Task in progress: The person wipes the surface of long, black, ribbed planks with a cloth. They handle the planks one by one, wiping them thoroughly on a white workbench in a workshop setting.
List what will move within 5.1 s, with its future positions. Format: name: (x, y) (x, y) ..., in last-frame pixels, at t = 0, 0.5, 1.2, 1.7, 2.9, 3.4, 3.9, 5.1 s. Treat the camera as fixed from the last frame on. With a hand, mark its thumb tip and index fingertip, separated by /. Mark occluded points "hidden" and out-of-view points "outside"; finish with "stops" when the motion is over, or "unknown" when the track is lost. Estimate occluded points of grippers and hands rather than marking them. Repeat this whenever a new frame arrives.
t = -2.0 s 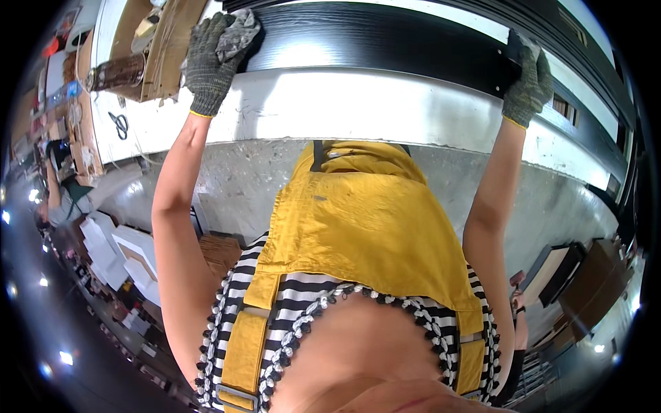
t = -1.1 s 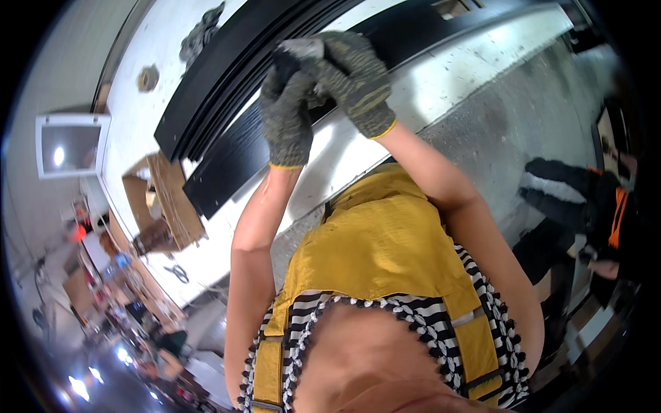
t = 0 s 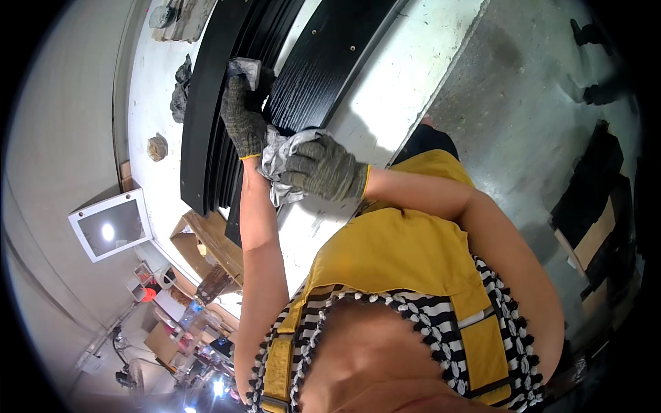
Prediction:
grey-white crumpled cloth: (286, 160) (334, 41) (339, 12) (293, 61) (334, 12) (321, 22) outside outside
small black and silver scraper: (245, 72) (252, 69) (239, 64) (230, 69) (218, 72) (212, 89) (211, 82) (236, 87)
left hand: (238, 81)/(249, 70) (241, 76)/(258, 64) (229, 75)/(233, 64) (223, 79)/(229, 69) (217, 81)/(213, 76) (211, 84)/(205, 79) (214, 88)/(206, 82) (239, 93)/(229, 86)
right hand: (293, 178)/(279, 163) (358, 52)/(357, 39) outside (309, 53)/(299, 38) (329, 40)/(322, 25) (322, 21)/(329, 11) outside outside

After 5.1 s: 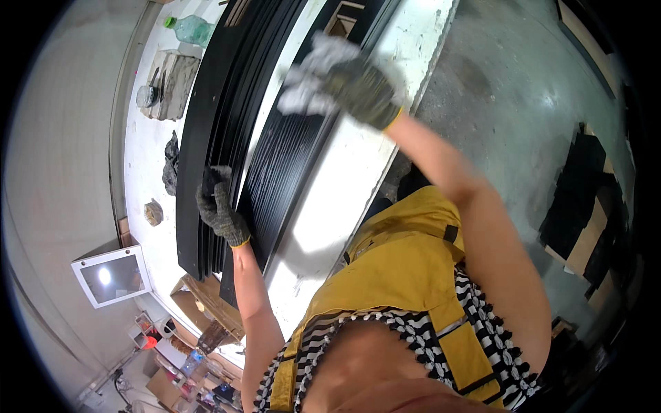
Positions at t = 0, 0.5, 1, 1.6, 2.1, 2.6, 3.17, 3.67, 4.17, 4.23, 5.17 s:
grey-white crumpled cloth: (315, 77) (340, 36) (354, 24) (369, 12) outside outside outside outside outside outside outside
small black and silver scraper: (217, 177) (266, 56) (302, 24) outside outside outside outside outside outside outside outside
left hand: (219, 183)/(211, 175) (260, 67)/(254, 64) (301, 24)/(296, 22) outside outside outside outside outside outside outside outside
right hand: (317, 93)/(304, 79) (345, 52)/(333, 39) outside (381, 39)/(364, 24) outside outside unknown

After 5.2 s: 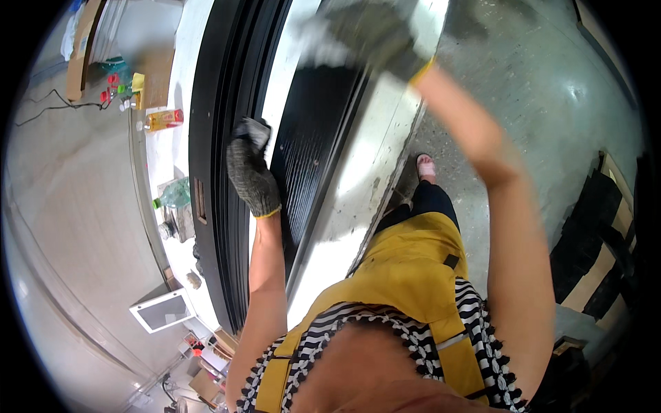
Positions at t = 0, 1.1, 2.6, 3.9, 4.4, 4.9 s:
grey-white crumpled cloth: (325, 43) (340, 54) (376, 3) (318, 110) (315, 82) (318, 116)
small black and silver scraper: (253, 133) (253, 124) (264, 121) (226, 193) (232, 186) hidden
left hand: (233, 142)/(242, 121) (232, 140)/(241, 122) (244, 139)/(250, 124) (229, 208)/(215, 201) (216, 204)/(213, 191) (212, 208)/(211, 193)
right hand: (325, 40)/(320, 25) (337, 33)/(333, 8) (395, 20)/(389, 8) (319, 98)/(311, 84) (317, 105)/(300, 84) (328, 137)/(320, 124)

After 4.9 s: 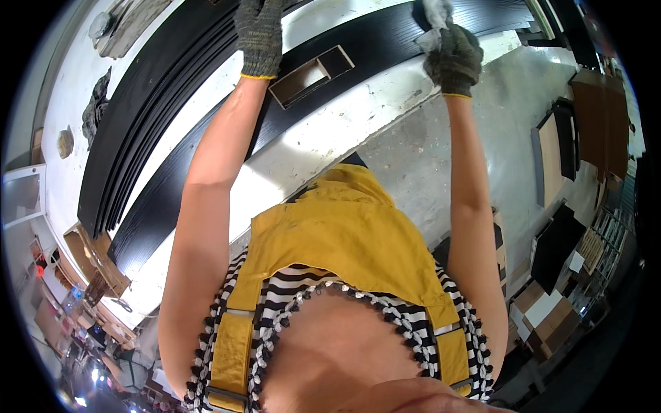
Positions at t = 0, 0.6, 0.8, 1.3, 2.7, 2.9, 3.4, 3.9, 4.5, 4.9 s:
grey-white crumpled cloth: (436, 25) (431, 26) (292, 96) (450, 52) (418, 128) (422, 126) (424, 125) (423, 127) (289, 34) outside
small black and silver scraper: hidden hidden hidden outside (351, 107) stops
long black slotted plank: (312, 78) (312, 78) (312, 78) (312, 78) (312, 78) (307, 75) (321, 100) (301, 73) (284, 87) (300, 72)
left hand: outside outside outside outside (319, 150)/(303, 107) (287, 126)/(266, 64) (282, 145)/(290, 97) (242, 126)/(256, 94) (257, 114)/(257, 86) (262, 113)/(263, 80)
right hand: (423, 39)/(427, 28) (428, 42)/(434, 28) (320, 122)/(310, 103) (464, 37)/(467, 34) (431, 128)/(431, 122) (438, 123)/(437, 118) (442, 122)/(441, 115) (441, 123)/(440, 116) (322, 57)/(321, 37) (433, 1)/outside

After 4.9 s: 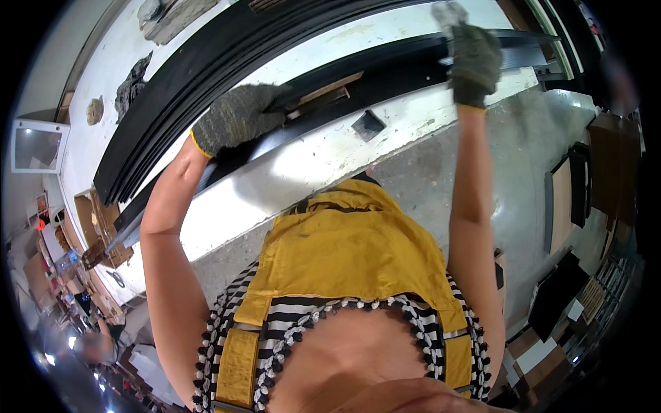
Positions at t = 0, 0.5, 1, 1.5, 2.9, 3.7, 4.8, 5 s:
grey-white crumpled cloth: (450, 25) (401, 34) (352, 49) (321, 66) (538, 46) (536, 33) (448, 46) (421, 43)
long black slotted plank: (323, 87) (323, 87) (317, 90) (314, 103) (321, 91) (318, 94) (320, 88) (323, 86)
left hand: (285, 119)/(290, 90) (280, 120)/(287, 92) (284, 118)/(290, 88) (285, 118)/(292, 95) (246, 143)/(249, 126) (243, 144)/(239, 134) (280, 113)/(283, 87) (272, 114)/(275, 85)
right hand: (452, 33)/(456, 28) (396, 55)/(403, 37) (373, 71)/(368, 55) (350, 92)/(340, 63) (550, 30)/(550, 30) (537, 26)/(537, 26) (448, 47)/(434, 27) (411, 51)/(394, 31)

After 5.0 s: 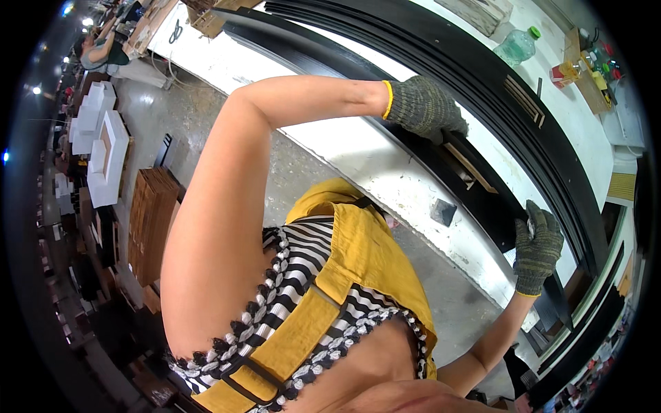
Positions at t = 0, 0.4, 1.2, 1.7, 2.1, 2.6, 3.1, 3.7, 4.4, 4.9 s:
grey-white crumpled cloth: (530, 227) (529, 241) (376, 103) (361, 106) (266, 51) (228, 15) (241, 17) (241, 18) (252, 17) (268, 13)
long black slotted plank: (470, 165) (466, 165) (413, 139) (463, 184) (426, 135) (391, 77) (394, 80) (398, 85) (412, 90) (420, 93)
left hand: (435, 133)/(457, 126) (312, 54)/(321, 35) (310, 53)/(314, 33) (192, 12)/(199, 6) (205, 11)/(207, 4) (251, 2)/outside (237, 6)/outside (244, 9)/outside (257, 7)/(243, 0) (264, 2)/(248, 1)
right hand: (521, 222)/(530, 204) (524, 230)/(533, 215) (386, 90)/(387, 68) (370, 79)/(370, 57) (265, 22)/(265, 4) outside outside outside outside outside

